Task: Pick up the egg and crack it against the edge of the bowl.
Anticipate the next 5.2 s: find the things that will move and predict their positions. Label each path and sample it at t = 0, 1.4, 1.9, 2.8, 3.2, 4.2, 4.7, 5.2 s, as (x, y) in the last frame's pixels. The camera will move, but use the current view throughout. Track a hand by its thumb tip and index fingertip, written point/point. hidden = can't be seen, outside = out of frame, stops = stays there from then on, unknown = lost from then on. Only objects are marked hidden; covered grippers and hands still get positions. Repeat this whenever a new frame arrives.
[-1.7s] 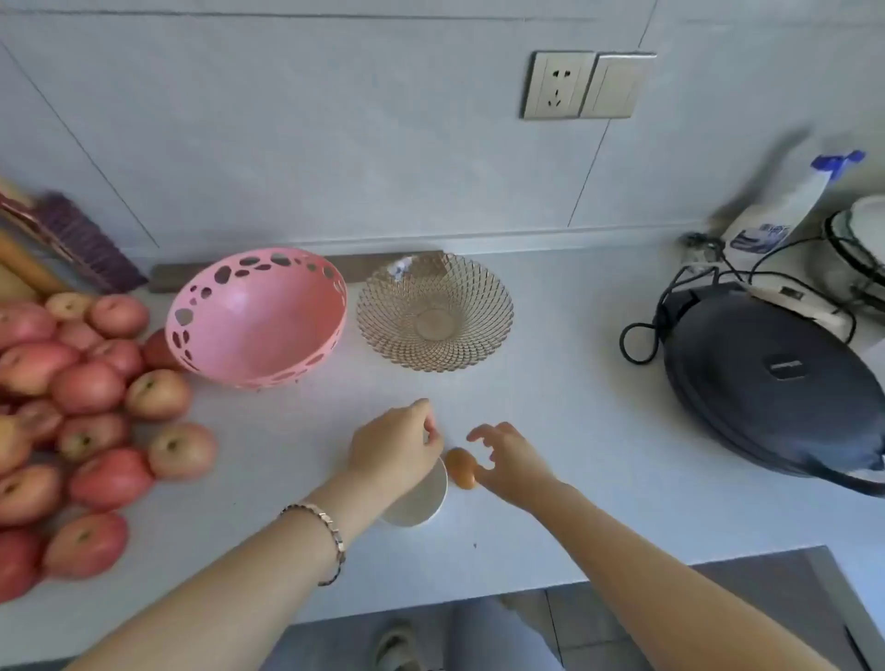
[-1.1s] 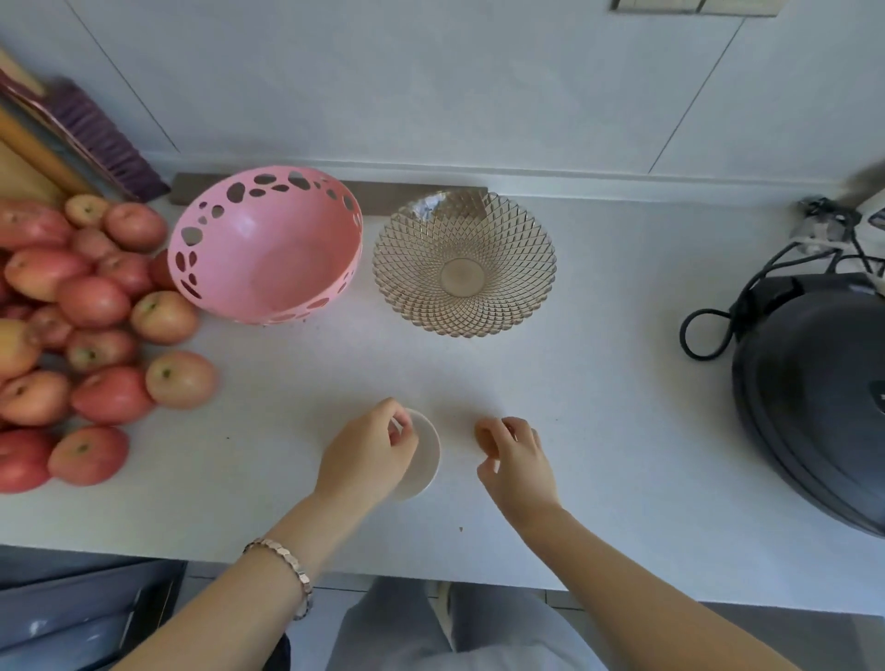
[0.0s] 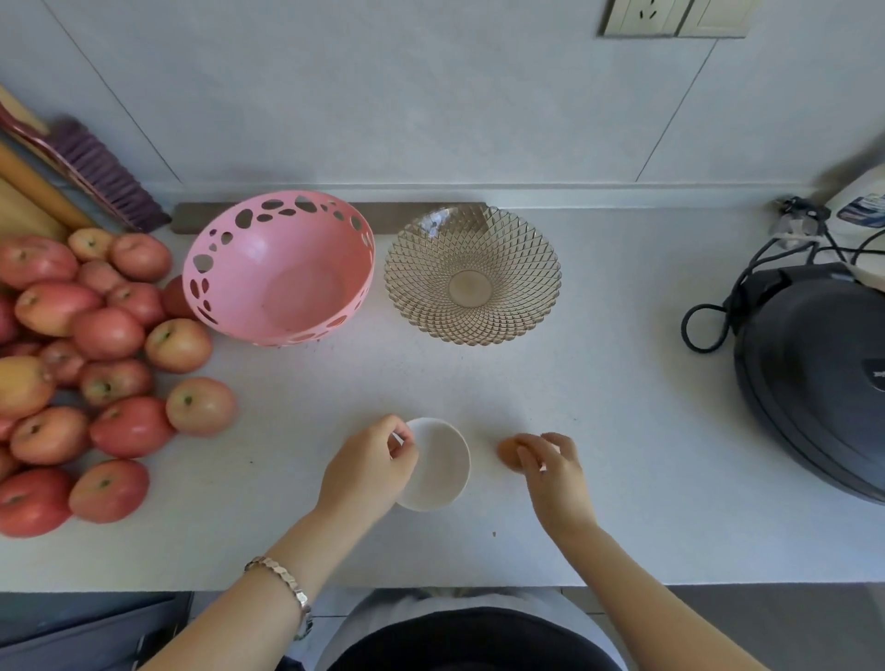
boiled egg: (516, 452) (514, 443) (510, 451) (520, 460) (515, 462) (517, 458) (489, 409) (485, 417)
left hand: (404, 440)/(410, 444) (397, 427)/(402, 437) (395, 430)/(401, 440) (405, 434)/(409, 446) (405, 433)/(410, 444) (414, 434)/(418, 447) (488, 409)/(478, 396) (485, 425)/(480, 400)
right hand: (517, 453)/(507, 445) (508, 458)/(518, 424) (499, 472)/(511, 435) (513, 478)/(509, 451) (506, 475)/(511, 437) (505, 464)/(522, 437) (475, 434)/(497, 384) (495, 432)/(493, 401)

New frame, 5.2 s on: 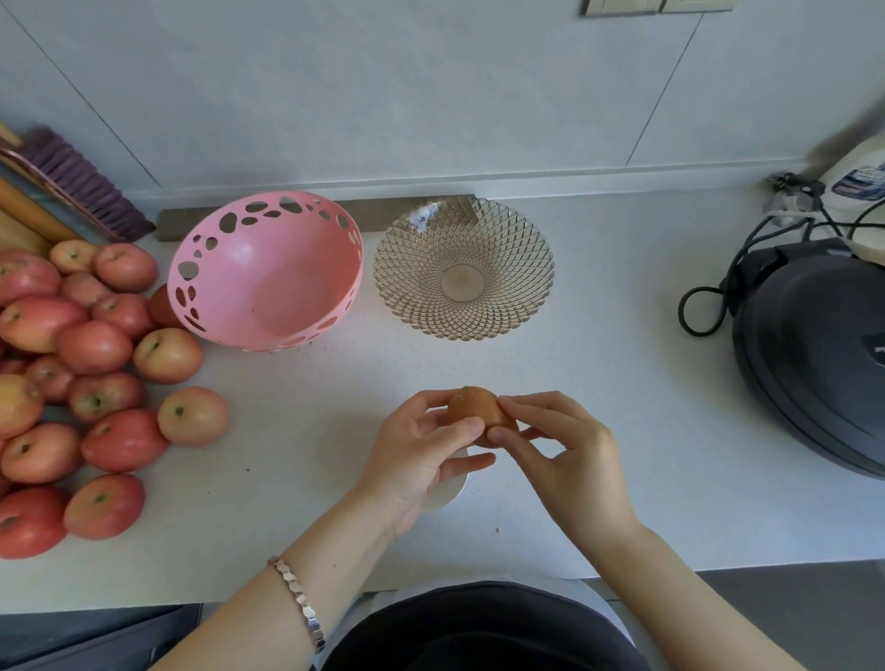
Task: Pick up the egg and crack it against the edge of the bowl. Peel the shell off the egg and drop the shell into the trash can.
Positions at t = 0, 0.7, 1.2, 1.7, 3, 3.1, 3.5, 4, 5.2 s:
boiled egg: (480, 415) (491, 425) (494, 427) (490, 436) (488, 438) (491, 444) (496, 445) (494, 427) (505, 422)
left hand: (481, 423)/(475, 398) (494, 417)/(481, 406) (488, 419)/(484, 397) (491, 422)/(479, 406) (490, 416)/(505, 413) (493, 418)/(506, 417) (495, 426)/(505, 418) (481, 417)/(491, 404) (519, 447)/(502, 397)
right hand: (491, 430)/(488, 398) (514, 412)/(501, 416) (543, 416)/(525, 410) (509, 429)/(493, 418) (505, 430)/(504, 410) (503, 432)/(504, 414) (516, 422)/(503, 417) (542, 419)/(522, 419) (524, 413)/(520, 391)

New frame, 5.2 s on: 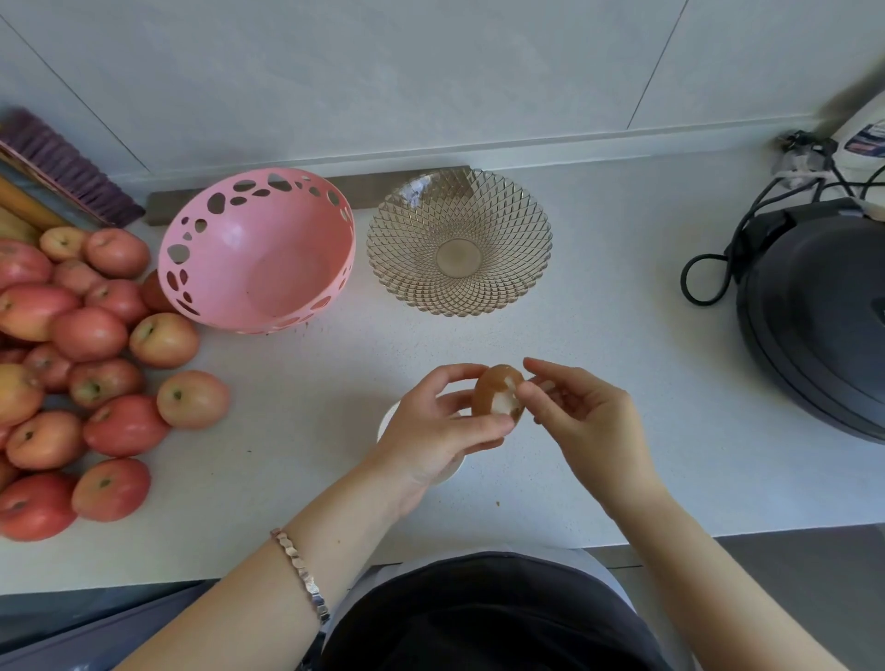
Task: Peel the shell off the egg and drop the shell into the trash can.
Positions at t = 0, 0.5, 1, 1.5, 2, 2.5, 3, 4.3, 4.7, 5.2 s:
boiled egg: (499, 396) (498, 402) (497, 398) (496, 406) (498, 409) (491, 401) (486, 385) (497, 378) (485, 360) (484, 380)
left hand: (514, 420)/(496, 371) (513, 423)/(501, 374) (508, 417)/(501, 371) (504, 424)/(505, 377) (504, 433)/(505, 386) (494, 424)/(493, 378) (518, 414)/(481, 362) (518, 398)/(498, 353) (502, 383)/(492, 334) (504, 400)/(486, 350)
right hand: (518, 385)/(514, 364) (533, 379)/(521, 381) (547, 380)/(530, 375) (505, 395)/(509, 374) (532, 382)/(517, 385) (548, 368)/(528, 387) (504, 381)/(502, 372) (519, 368)/(507, 368) (501, 359)/(497, 349) (501, 383)/(496, 369)

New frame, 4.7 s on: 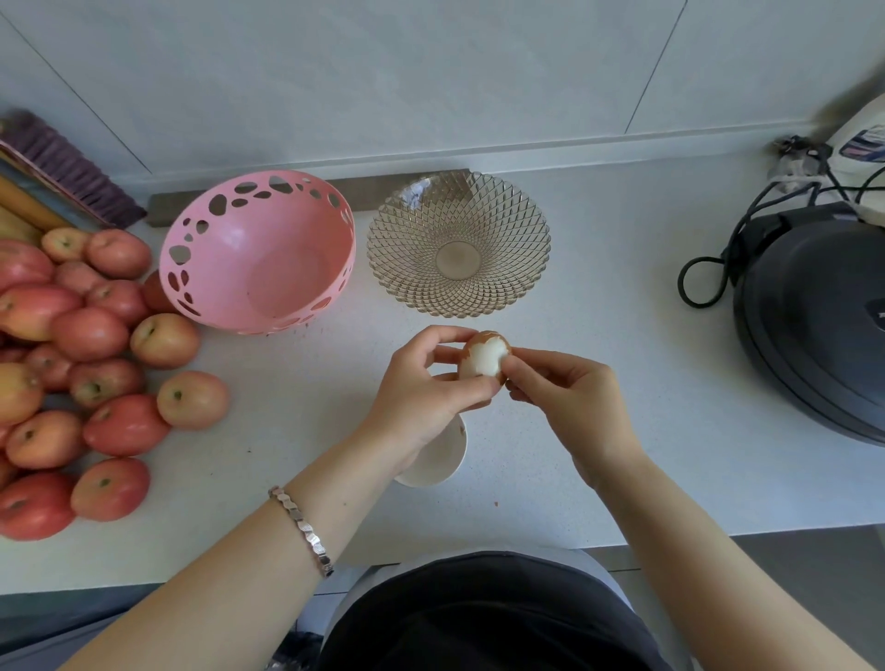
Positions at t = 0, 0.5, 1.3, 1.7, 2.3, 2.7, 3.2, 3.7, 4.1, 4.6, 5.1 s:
boiled egg: (484, 360) (483, 379) (493, 392) (492, 401) (494, 400) (484, 381) (485, 378) (487, 381) (489, 382) (484, 372) (490, 384)
left hand: (501, 382)/(491, 334) (502, 399)/(484, 350) (491, 404)/(489, 374) (493, 414)/(491, 380) (488, 411)/(491, 378) (483, 391)/(477, 363) (492, 394)/(470, 361) (510, 393)/(476, 368) (516, 393)/(473, 368) (479, 375)/(489, 364) (504, 392)/(485, 372)
right hand: (499, 358)/(495, 349) (499, 382)/(495, 368) (535, 358)/(518, 379) (508, 384)/(499, 374) (544, 375)/(523, 378) (520, 370)/(501, 390) (515, 383)/(494, 377) (504, 373)/(496, 369) (516, 373)/(497, 377) (537, 379)/(524, 368) (505, 374)/(502, 364)

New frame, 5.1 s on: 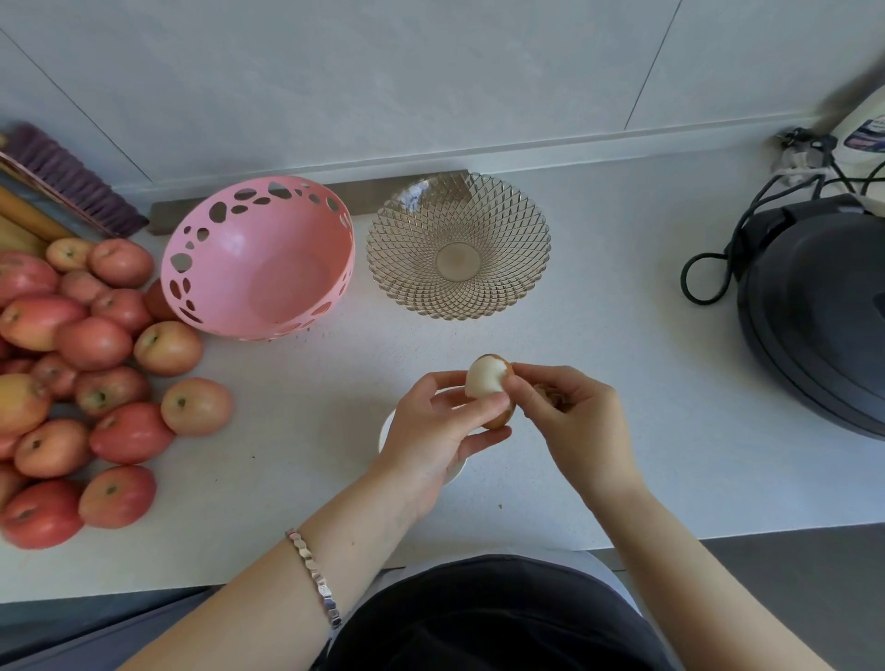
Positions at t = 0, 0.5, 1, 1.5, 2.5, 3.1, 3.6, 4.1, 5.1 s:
boiled egg: (489, 387) (498, 394) (494, 390) (501, 398) (494, 404) (502, 411) (500, 403) (495, 402) (493, 396)
left hand: (504, 395)/(485, 375) (503, 397)/(489, 379) (493, 395)/(489, 378) (506, 402)/(492, 383) (512, 389)/(496, 385) (504, 417)/(508, 390) (491, 410)/(499, 385) (506, 411)/(491, 379) (503, 387)/(514, 385)
right hand: (504, 378)/(501, 367) (531, 381)/(514, 387) (516, 372)/(512, 371) (528, 377)/(514, 376) (513, 386)/(507, 375) (558, 364)/(546, 382) (552, 377)/(533, 382) (521, 389)/(510, 391) (504, 391)/(503, 376)

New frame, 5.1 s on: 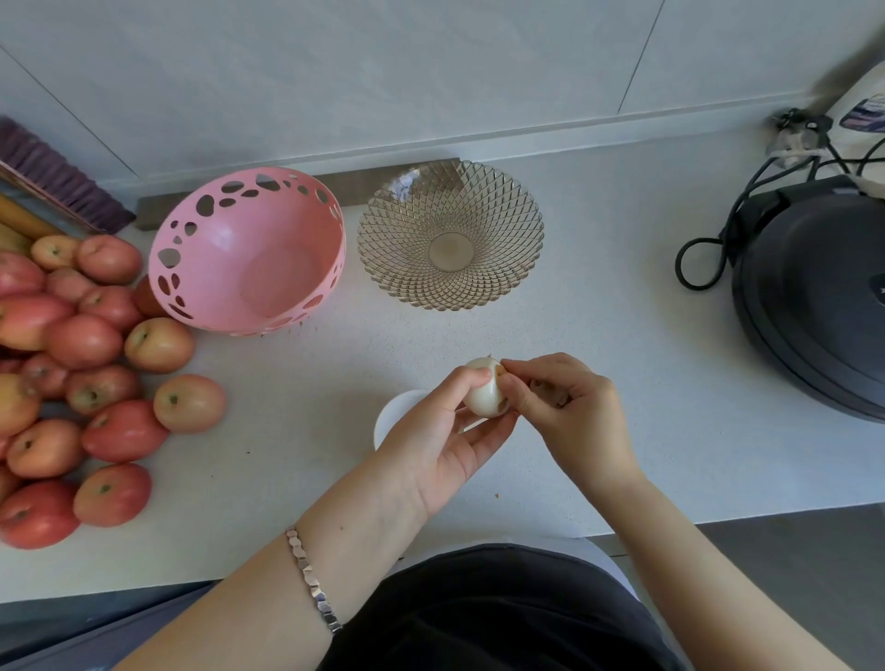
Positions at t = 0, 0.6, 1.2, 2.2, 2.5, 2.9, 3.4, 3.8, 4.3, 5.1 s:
eggshell pieces: (549, 393) (553, 380) (548, 396) (568, 391) (557, 382) (552, 391) (558, 394) (554, 392) (554, 397) (543, 391)
right hand: (496, 380)/(495, 365) (546, 363)/(534, 368) (488, 406)/(503, 374) (562, 374)/(545, 356) (509, 388)/(518, 385) (503, 388)/(499, 368) (513, 375)/(505, 379) (502, 386)/(504, 384) (511, 377)/(497, 384) (491, 392)/(496, 376)

